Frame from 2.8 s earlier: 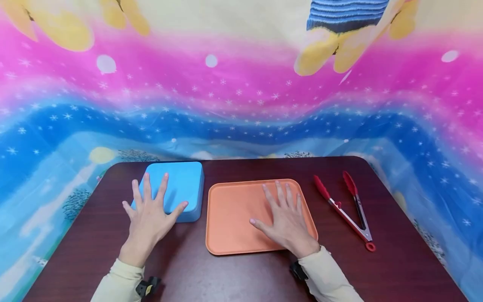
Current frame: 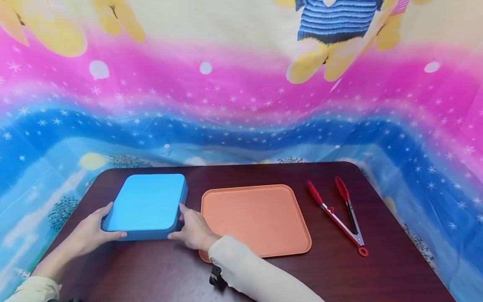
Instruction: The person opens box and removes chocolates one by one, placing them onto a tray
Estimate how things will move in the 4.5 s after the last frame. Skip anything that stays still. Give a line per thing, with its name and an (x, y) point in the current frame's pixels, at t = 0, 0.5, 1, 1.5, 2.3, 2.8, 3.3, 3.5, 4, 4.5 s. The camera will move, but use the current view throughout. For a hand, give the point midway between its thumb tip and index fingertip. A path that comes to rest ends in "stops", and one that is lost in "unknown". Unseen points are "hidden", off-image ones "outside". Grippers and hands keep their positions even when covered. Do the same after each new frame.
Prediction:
blue box lid: (146, 202) (144, 202) (144, 202) (144, 202) (144, 201) (144, 200) (144, 197) (145, 197) (146, 193) (148, 188)
left hand: (120, 216) (117, 217) (117, 216) (118, 218) (119, 218) (118, 218) (119, 213) (119, 211) (120, 207) (123, 199)
right hand: (176, 220) (173, 218) (173, 215) (173, 214) (170, 215) (171, 214) (170, 210) (171, 207) (173, 203) (177, 199)

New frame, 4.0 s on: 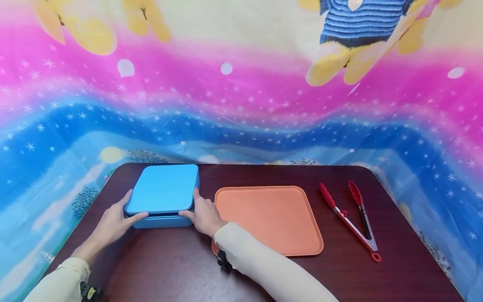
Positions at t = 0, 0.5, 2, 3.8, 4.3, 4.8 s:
blue box lid: (164, 188) (165, 184) (157, 207) (117, 261) (115, 263) (128, 260)
left hand: (139, 200) (142, 193) (119, 211) (70, 270) unknown
right hand: (189, 199) (193, 195) (188, 216) (149, 273) (143, 274) (153, 270)

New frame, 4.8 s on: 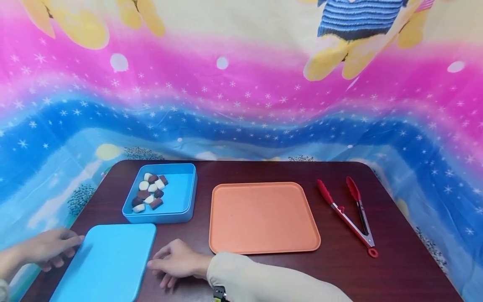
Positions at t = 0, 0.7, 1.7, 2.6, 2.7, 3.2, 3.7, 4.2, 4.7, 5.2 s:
red-tipped metal tongs: (355, 216) (355, 216) (355, 216) (355, 216) (347, 209) (349, 212) (353, 198) (338, 194) (312, 193) (288, 189)
right hand: (149, 267) (197, 230) (262, 215) (343, 198) (350, 200) (356, 218) (357, 203) (341, 196) (319, 195) (298, 193)

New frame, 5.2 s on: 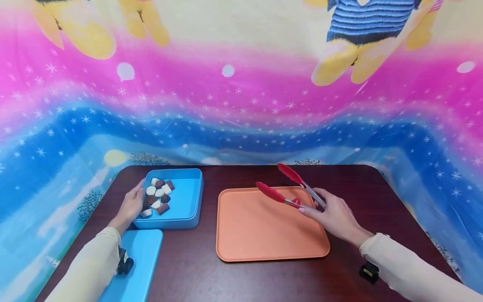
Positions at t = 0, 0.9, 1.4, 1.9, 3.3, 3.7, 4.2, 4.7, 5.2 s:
red-tipped metal tongs: (304, 200) (284, 207) (268, 207) (249, 205) (200, 203) (196, 203) (193, 209) stops
right hand: (308, 200) (283, 206) (270, 207) (250, 207) (203, 203) (198, 203) (196, 213) (197, 216) (195, 209)

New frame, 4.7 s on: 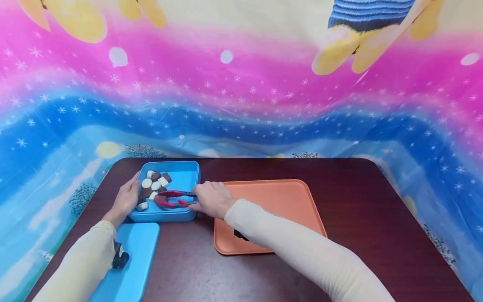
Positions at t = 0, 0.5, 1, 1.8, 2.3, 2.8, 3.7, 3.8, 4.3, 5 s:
red-tipped metal tongs: (188, 200) (188, 198) (196, 193) (218, 190) (234, 192) (247, 194) (255, 198) (255, 199) (256, 200) (261, 193)
brown rectangular chocolate: (160, 199) (157, 195) (164, 184) (186, 179) (202, 182) (217, 183) (229, 191) stops
right hand: (193, 206) (191, 200) (201, 195) (224, 193) (239, 195) (253, 197) (263, 206) (264, 206) (264, 207) (265, 197)

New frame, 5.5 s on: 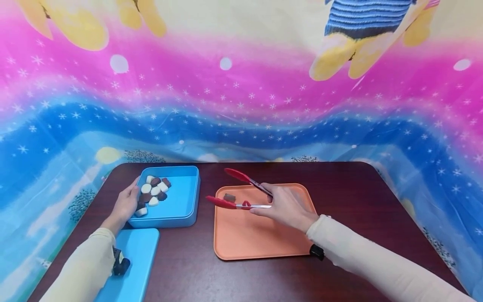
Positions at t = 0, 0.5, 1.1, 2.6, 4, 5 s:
red-tipped metal tongs: (254, 197) (240, 197) (226, 197) (191, 195) (174, 207) (180, 202)
white and brown chocolate: (141, 212) (141, 212) (141, 212) (141, 212) (142, 211) (143, 202)
right hand: (257, 205) (243, 200) (228, 200) (192, 195) (178, 208) (182, 204)

